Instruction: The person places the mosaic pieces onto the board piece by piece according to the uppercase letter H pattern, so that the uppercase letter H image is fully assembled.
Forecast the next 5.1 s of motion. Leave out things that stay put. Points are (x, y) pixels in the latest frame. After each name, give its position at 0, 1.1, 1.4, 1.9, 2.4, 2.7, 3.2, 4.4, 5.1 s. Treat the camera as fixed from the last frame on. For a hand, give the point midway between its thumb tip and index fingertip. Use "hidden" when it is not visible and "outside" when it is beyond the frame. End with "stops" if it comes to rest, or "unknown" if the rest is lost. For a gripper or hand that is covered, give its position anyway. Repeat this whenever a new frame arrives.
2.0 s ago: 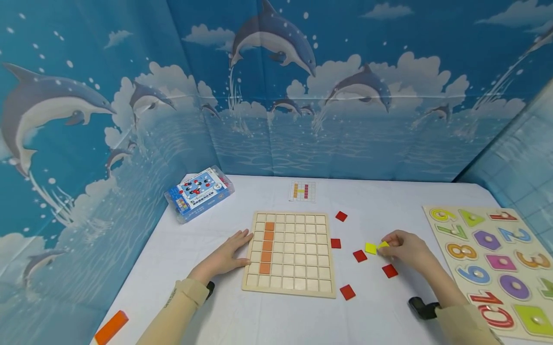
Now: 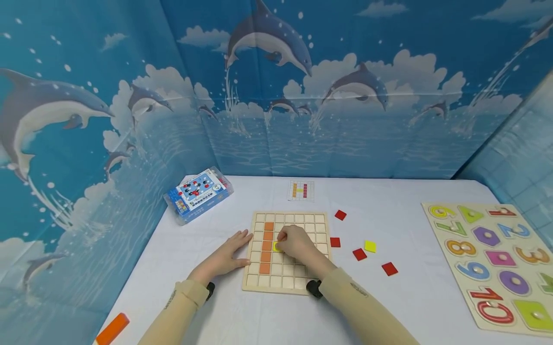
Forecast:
yellow square tile: (371, 246) (371, 246) (371, 246) (371, 246) (370, 247) (372, 247) (370, 237) (290, 242) (288, 247)
right hand: (287, 244) (378, 233) (382, 236) (382, 240) (379, 247) (381, 248) (381, 239) (300, 240) (298, 245)

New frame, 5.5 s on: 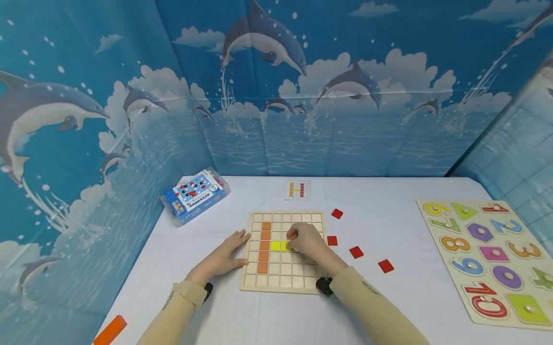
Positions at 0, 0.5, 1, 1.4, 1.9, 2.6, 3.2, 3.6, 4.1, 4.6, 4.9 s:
red square tile: (356, 252) (356, 252) (356, 252) (356, 252) (356, 252) (356, 252) (358, 254) (344, 241) (307, 220) (296, 226) (297, 226)
right hand: (296, 242) (332, 231) (360, 234) (364, 236) (365, 238) (361, 247) (362, 257) (351, 242) (317, 220) (306, 224) (306, 225)

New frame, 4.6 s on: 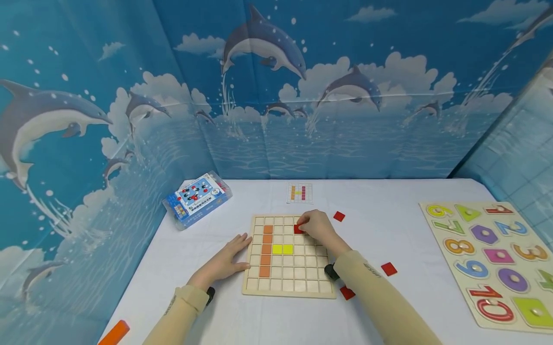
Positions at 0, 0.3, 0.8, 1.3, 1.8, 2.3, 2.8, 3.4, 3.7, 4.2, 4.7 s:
red square tile: (334, 244) (334, 244) (334, 244) (334, 244) (334, 244) (334, 243) (335, 243) (345, 243) (331, 230) (302, 231) (298, 239)
right hand: (307, 227) (308, 228) (324, 226) (343, 232) (345, 235) (342, 238) (343, 245) (353, 242) (339, 230) (311, 230) (307, 237)

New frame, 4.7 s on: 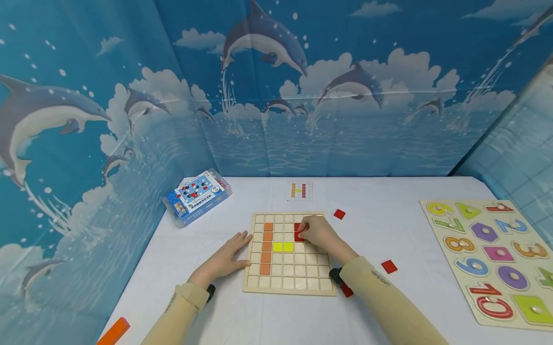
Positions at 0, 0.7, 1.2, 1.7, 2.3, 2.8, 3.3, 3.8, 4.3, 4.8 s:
red square tile: (347, 290) (347, 290) (347, 290) (347, 290) (348, 289) (347, 288) (349, 290) (352, 291) (341, 270) (313, 244)
right hand: (308, 235) (321, 235) (352, 259) (357, 279) (352, 283) (349, 290) (356, 294) (357, 295) (346, 272) (320, 246)

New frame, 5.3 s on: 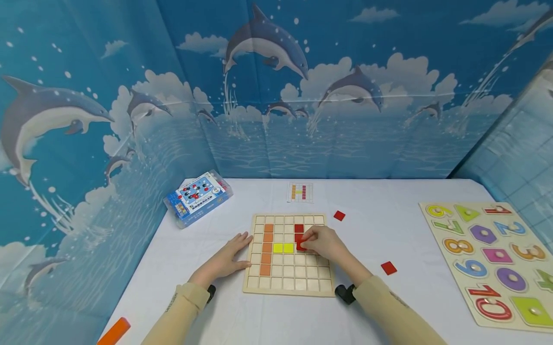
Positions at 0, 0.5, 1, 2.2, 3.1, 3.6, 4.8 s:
right hand: (311, 243) (309, 247) (308, 247) (385, 255) (394, 259) (394, 263) (394, 270)

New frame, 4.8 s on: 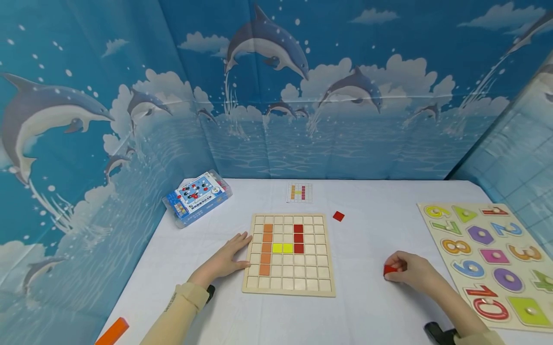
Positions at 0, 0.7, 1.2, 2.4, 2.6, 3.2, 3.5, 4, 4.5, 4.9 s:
red square tile: (391, 272) (343, 253) (306, 251) (299, 259) stops
right hand: (393, 270) (348, 251) (314, 249) (307, 258) (307, 258) (310, 256) (328, 231) (354, 206) (349, 207) (348, 211)

